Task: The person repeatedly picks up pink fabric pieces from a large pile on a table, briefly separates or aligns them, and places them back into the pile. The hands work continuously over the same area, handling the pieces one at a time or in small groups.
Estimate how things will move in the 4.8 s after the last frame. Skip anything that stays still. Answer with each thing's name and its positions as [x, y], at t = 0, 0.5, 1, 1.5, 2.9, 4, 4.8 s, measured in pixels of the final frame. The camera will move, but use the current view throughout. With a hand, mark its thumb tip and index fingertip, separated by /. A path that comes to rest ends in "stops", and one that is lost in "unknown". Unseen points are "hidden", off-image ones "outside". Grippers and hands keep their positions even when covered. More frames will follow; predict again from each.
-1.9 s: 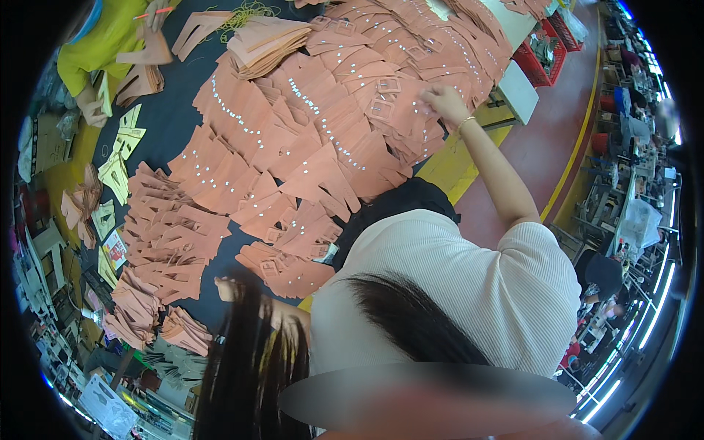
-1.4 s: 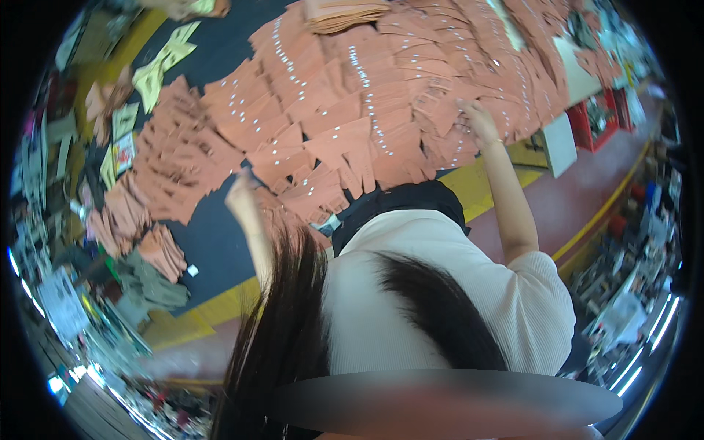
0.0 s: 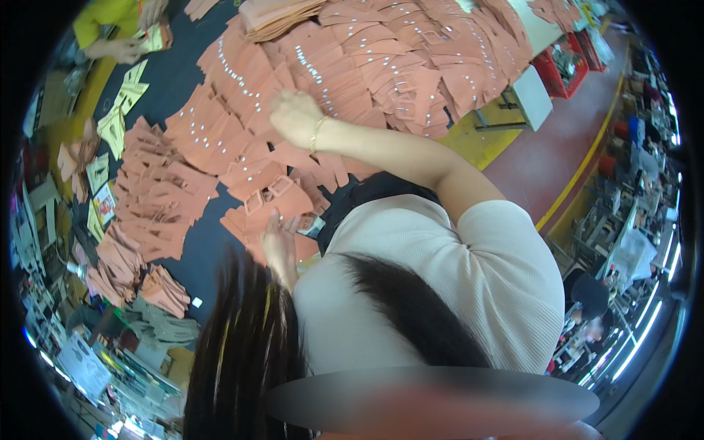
pink piece with buckles: [275, 201] [234, 235] [226, 261] [176, 279] hidden hidden hidden
pink piece with perforated straps: [267, 115] [236, 201] [213, 229] [168, 264] [174, 242] stops
pink piece with buckles: [407, 104] [407, 104] [407, 104] hidden [415, 99] [258, 230] [240, 226]
pink piece with perforated straps: [319, 163] [319, 163] [319, 163] [319, 163] [319, 163] [307, 142] [192, 170]
left hand: [273, 210]/[279, 210] [262, 221]/[260, 204] [235, 244]/[236, 232] [185, 276]/[182, 267] [241, 212]/[233, 207] [267, 225]/[263, 217] [264, 212]/[260, 204]
right hand: [285, 124]/[283, 122] [261, 205]/[258, 208] [263, 243]/[271, 248] [289, 224]/[295, 228] [426, 99]/[430, 104] [316, 131]/[314, 129] [236, 140]/[244, 142]

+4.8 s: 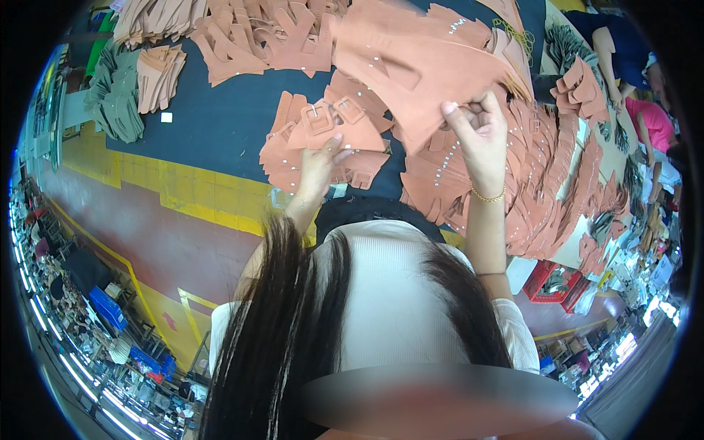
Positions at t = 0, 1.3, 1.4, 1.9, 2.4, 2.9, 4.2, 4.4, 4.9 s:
pink piece with buckles: [333, 125] [218, 76] [216, 71] hidden hidden hidden hidden hidden hidden
pink piece with perforated straps: [424, 68] [234, 62] [231, 60] [226, 66] stops
stack of pink strap pieces: [517, 64] [517, 64] [517, 64] [517, 64] [507, 63] [534, 17] [448, 210] [465, 234] [441, 198]
yellow rubber band: hidden hidden hidden hidden hidden hidden [506, 126] [492, 119] [520, 88]
left hand: [338, 136]/[339, 127] [231, 76]/[236, 78] [234, 76]/[239, 89] [260, 83]/[260, 103] [342, 90]/[332, 111] [405, 62]/[408, 56] [407, 211]/[410, 167] [422, 235]/[429, 182] [404, 207]/[398, 163]
right hand: [452, 101]/[449, 107] [386, 145]/[384, 147] [392, 141]/[390, 142] [502, 92]/[495, 90] [517, 68]/[501, 71] [502, 47]/[525, 48] [524, 130]/[524, 130] [523, 102]/[523, 102] [464, 77]/[469, 80]

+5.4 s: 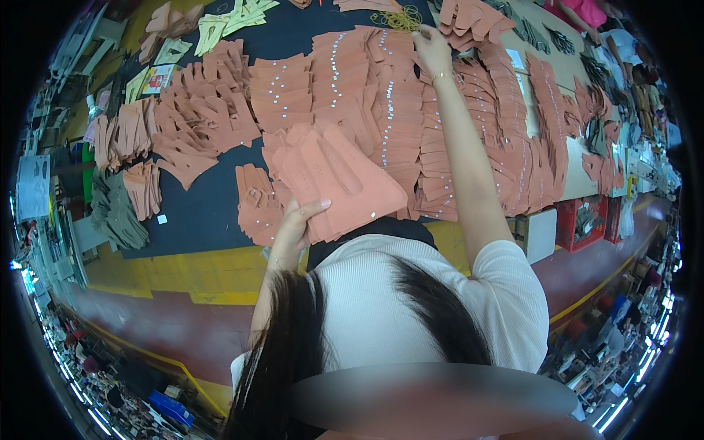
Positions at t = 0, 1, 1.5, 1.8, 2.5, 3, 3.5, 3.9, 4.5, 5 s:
stack of pink strap pieces: [336, 181] [323, 140] [321, 144] [338, 141] [378, 143] [387, 173] [346, 214] [350, 212] [322, 194] [311, 176]
smaller stack of pink strap pieces: hidden hidden [376, 117] [413, 121] hidden hidden hidden hidden [386, 188] [474, 133]
left hand: [327, 201]/[323, 180] [318, 158]/[324, 134] [323, 172]/[315, 138] [322, 173]/[317, 138] [402, 170]/[401, 146] [382, 185]/[390, 174] [341, 217]/[342, 205] [346, 220]/[346, 204] [323, 220]/[320, 202] [300, 210]/[310, 188]
right hand: [411, 31]/[418, 26] [342, 164]/[353, 126] [398, 133]/[381, 114] [443, 133]/[420, 117] [396, 183]/[409, 149] [442, 173]/[438, 162] [375, 222]/[382, 202] [373, 236]/[380, 207] [398, 217]/[393, 200] [483, 151]/[484, 137]

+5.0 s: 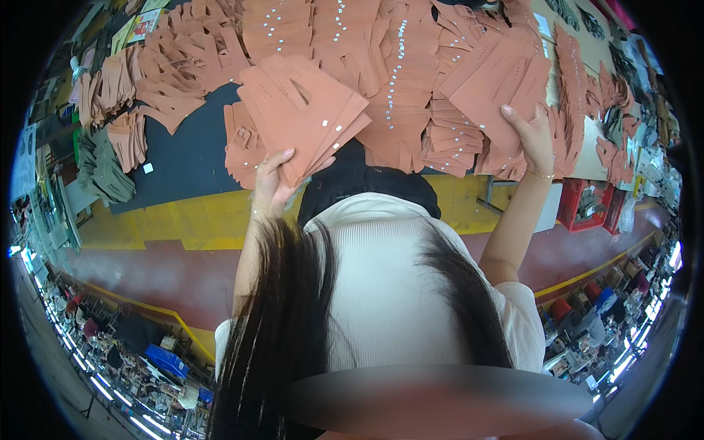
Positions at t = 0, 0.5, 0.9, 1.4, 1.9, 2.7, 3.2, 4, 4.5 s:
stack of pink strap pieces: [305, 113] [330, 105] [398, 109] [398, 106] [401, 105] [401, 105] [401, 96] stops
smaller stack of pink strap pieces: [497, 86] [474, 96] stops
left hand: [290, 151]/[304, 127] [310, 143]/[325, 118] [378, 125]/[380, 121] [372, 134]/[352, 107] [380, 137]/[366, 111] [382, 132]/[368, 119] [379, 107]/[372, 101] [384, 110]/[371, 100] [385, 107]/[372, 94]
right hand: [505, 107]/[507, 93] [473, 106]/[483, 95] [470, 105]/[493, 97] [463, 122]/[491, 114] [472, 118]/[493, 117] [482, 107]/[495, 104] [483, 104]/[494, 98] [480, 103]/[500, 95] [476, 107]/[494, 95]

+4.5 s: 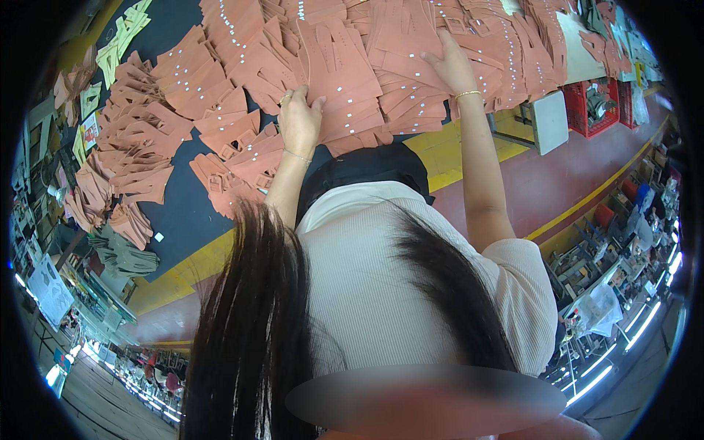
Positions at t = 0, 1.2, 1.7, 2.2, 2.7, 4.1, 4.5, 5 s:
stack of pink strap pieces: [337, 75] [336, 67] [336, 70] [338, 66] [336, 121] stops
pink strap piece with printed back: hidden hidden hidden [333, 44] [301, 53] [334, 58] [342, 52] [319, 61]
left hand: [322, 98]/[305, 92] [317, 77]/[305, 72] [315, 77]/[301, 69] [313, 72]/[299, 64] [286, 80]/[289, 72] [321, 89]/[321, 88] [356, 80]/[337, 65] [310, 70]/[306, 52]
right hand: [422, 51]/[437, 30] [415, 38]/[432, 23] [426, 35]/[439, 18] [478, 52]/[490, 43] [417, 60]/[432, 45] [367, 60]/[367, 43] [363, 69]/[369, 48] [334, 54]/[325, 19]

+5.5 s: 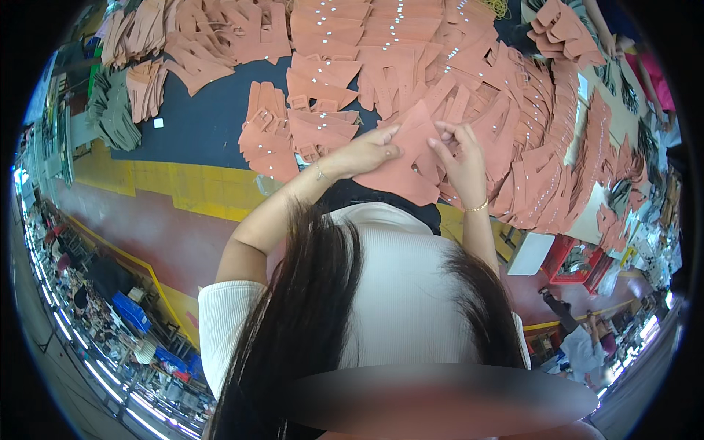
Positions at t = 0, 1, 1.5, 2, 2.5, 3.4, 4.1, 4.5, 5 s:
pink strap piece with printed back: [407, 154] [436, 92] [408, 120] [387, 115] [385, 113] [416, 54] [422, 66] [412, 70] [378, 89]
left hand: [405, 151]/[417, 131] [407, 84]/[408, 72] [372, 94]/[373, 83] [353, 93]/[354, 85] [349, 93]/[350, 83] [343, 80]/[338, 69] [338, 87]/[331, 82] [327, 82]/[325, 71] [355, 70]/[353, 65]
right hand: [431, 141]/[438, 125] [470, 87]/[477, 84] [451, 110]/[461, 106] [422, 106]/[432, 93] [422, 106]/[430, 98] [469, 124]/[483, 128] [473, 138]/[490, 145] [468, 128]/[481, 128] [407, 83]/[413, 80]

